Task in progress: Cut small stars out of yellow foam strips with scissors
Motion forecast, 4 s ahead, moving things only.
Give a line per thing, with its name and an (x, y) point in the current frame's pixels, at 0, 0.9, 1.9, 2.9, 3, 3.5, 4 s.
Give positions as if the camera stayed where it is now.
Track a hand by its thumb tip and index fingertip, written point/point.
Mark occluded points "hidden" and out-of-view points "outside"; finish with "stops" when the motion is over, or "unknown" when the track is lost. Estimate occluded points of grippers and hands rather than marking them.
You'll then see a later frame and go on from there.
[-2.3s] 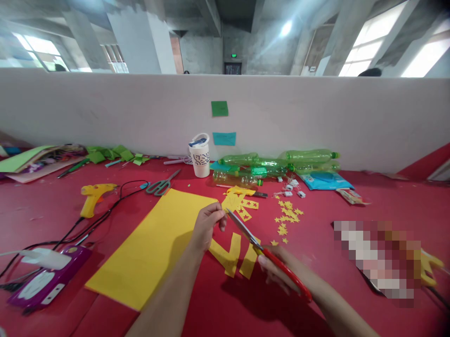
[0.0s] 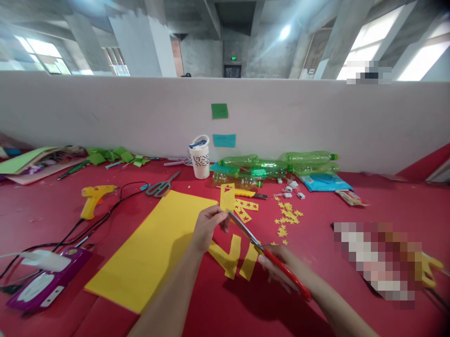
wide yellow foam strip with large star cutout: (227, 198) (225, 198) (232, 200) (234, 211) (233, 211) (233, 206) (232, 205)

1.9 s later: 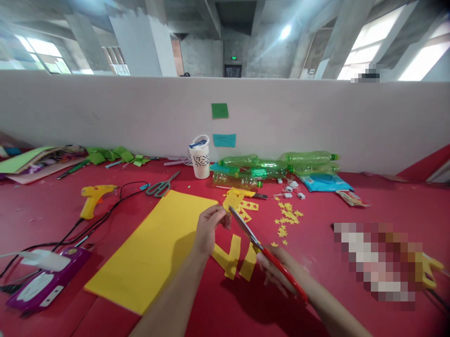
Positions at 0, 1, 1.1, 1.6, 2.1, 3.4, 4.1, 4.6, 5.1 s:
wide yellow foam strip with large star cutout: (232, 200) (234, 211) (233, 212) (234, 206) (232, 205) (231, 206) (231, 206) (235, 208) (236, 206)

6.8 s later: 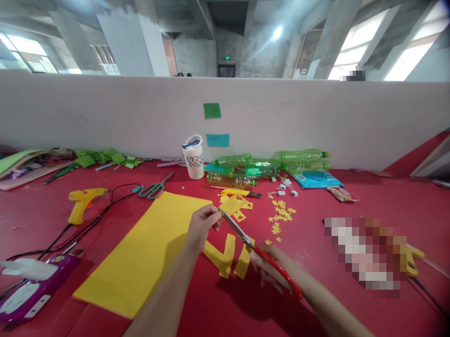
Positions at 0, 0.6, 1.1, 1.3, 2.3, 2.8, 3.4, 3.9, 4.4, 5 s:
red and yellow handled scissors: (254, 248) (253, 247) (265, 229) (266, 226) (291, 213) (283, 215) (276, 216) (273, 221) (271, 222) (257, 240)
wide yellow foam strip with large star cutout: (229, 206) (229, 206) (237, 244) (253, 261) (235, 217) (229, 211) (229, 210) (229, 209) (228, 201) (225, 206)
narrow yellow foam strip with small star cutouts: (238, 215) (238, 215) (238, 215) (238, 215) (238, 215) (238, 215) (242, 211) (234, 214) (229, 209) (224, 215)
left hand: (220, 214)/(219, 220) (220, 213)/(220, 219) (238, 224)/(237, 228) (250, 238)/(250, 243) (229, 217)/(229, 219) (220, 212)/(222, 206) (236, 212)/(232, 209) (232, 204)/(231, 209) (229, 200)/(230, 204) (226, 207)/(226, 213)
right hand: (248, 259)/(259, 270) (247, 259)/(259, 269) (253, 240)/(259, 245) (255, 240)/(259, 243) (288, 220)/(287, 224) (280, 222)/(283, 228) (276, 225)/(282, 232) (271, 228)/(281, 235) (267, 228)/(277, 237) (256, 253)/(269, 259)

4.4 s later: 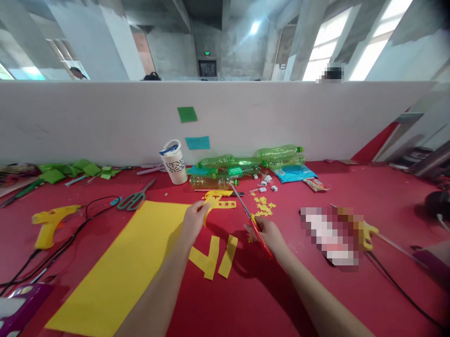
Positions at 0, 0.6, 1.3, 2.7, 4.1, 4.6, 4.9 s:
red and yellow handled scissors: (252, 220) (237, 240) (236, 241) stops
narrow yellow foam strip with small star cutouts: (206, 215) (200, 223) (200, 225) (196, 224) (208, 229) (211, 228) (210, 226)
left hand: (210, 204)/(211, 208) (206, 213)/(206, 218) (209, 217)/(209, 218) (207, 217)/(208, 219) (208, 216)/(209, 225) (207, 217)/(209, 224) (206, 215)/(204, 222)
right hand: (248, 227)/(257, 233) (236, 253)/(249, 256) (234, 250)/(241, 261) (232, 248)/(241, 261) (229, 250)/(237, 264) (228, 250)/(240, 261) (231, 247)/(241, 260)

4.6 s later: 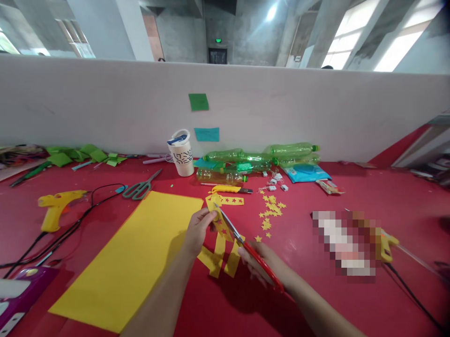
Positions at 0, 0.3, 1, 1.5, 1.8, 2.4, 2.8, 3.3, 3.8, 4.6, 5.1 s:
narrow yellow foam strip with small star cutouts: (222, 227) (220, 224) (220, 224) (219, 226) (222, 226) (222, 225) (222, 224) (221, 223) (219, 219) (207, 225) (207, 223)
left hand: (216, 213)/(217, 220) (215, 211)/(212, 218) (214, 210)/(213, 219) (215, 211)/(214, 218) (216, 210)/(214, 217) (215, 211)/(214, 217) (216, 210)/(213, 218) (216, 211)/(213, 218) (214, 210)/(212, 211) (212, 212)/(211, 215) (211, 210)/(210, 207)
right hand: (237, 251)/(249, 262) (240, 247)/(250, 262) (240, 250)/(250, 265) (240, 250)/(249, 266) (240, 248)/(248, 264) (239, 247)/(247, 264) (240, 248)/(247, 266) (239, 251)/(248, 264) (239, 249)/(248, 263) (242, 252)/(254, 263) (247, 244)/(255, 260)

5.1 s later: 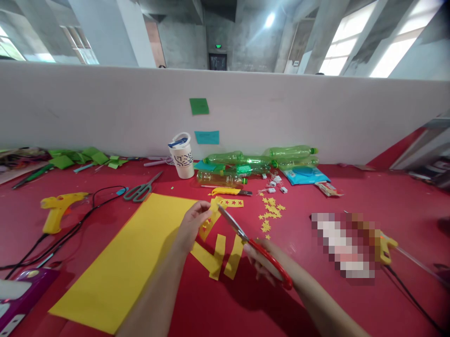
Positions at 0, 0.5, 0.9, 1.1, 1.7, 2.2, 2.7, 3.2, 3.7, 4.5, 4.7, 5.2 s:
red and yellow handled scissors: (247, 240) (251, 234) (249, 235) (249, 237) (250, 241) (251, 244) (258, 229) (249, 239) (247, 244) stops
wide yellow foam strip with large star cutout: (214, 208) (224, 201) (220, 202) (219, 205) (213, 211) (211, 217) (222, 195) (210, 206) (203, 209) stops
narrow yellow foam strip with small star cutouts: (207, 225) (208, 215) hidden hidden hidden hidden hidden hidden hidden hidden hidden hidden
left hand: (211, 211)/(210, 209) (231, 221)/(239, 235) (220, 212)/(218, 203) (216, 209)/(215, 205) (214, 211)/(214, 212) (215, 216)/(212, 220) (218, 216)/(219, 216) (215, 211)/(222, 215) (212, 211)/(217, 218) stops
right hand: (247, 246)/(254, 262) (248, 237)/(252, 255) (247, 241)/(253, 257) (246, 243)/(252, 259) (247, 252)/(256, 259) (249, 256)/(260, 264) (261, 228)/(257, 254) (245, 244)/(254, 259) (243, 257)/(255, 263) stops

